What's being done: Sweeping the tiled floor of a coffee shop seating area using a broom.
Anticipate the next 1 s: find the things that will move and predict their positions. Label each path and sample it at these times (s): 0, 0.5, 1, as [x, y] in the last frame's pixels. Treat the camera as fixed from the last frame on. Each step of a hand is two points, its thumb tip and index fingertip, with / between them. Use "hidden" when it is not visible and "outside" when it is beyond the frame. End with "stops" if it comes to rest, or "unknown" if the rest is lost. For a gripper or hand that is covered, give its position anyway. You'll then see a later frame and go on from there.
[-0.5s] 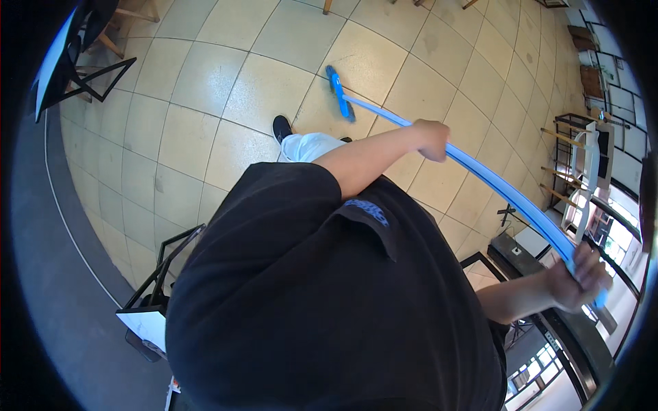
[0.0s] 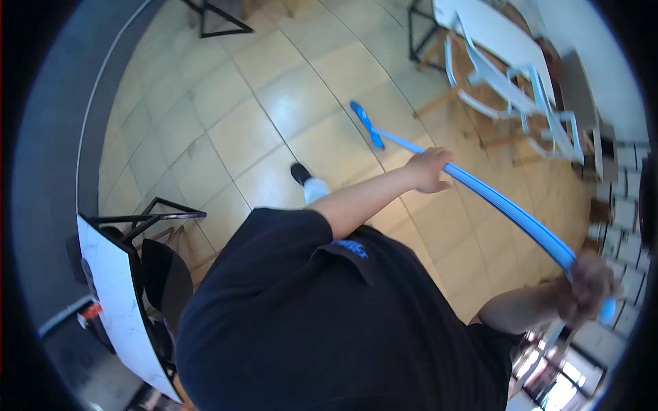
blue broom: [458, 174] [338, 27] [267, 1]
left hand: [448, 184]/[448, 164] [232, 107]/[219, 109] [153, 67]/[152, 77]
right hand: [595, 287]/[592, 293] [335, 7]/[336, 7] [261, 4]/[256, 0]

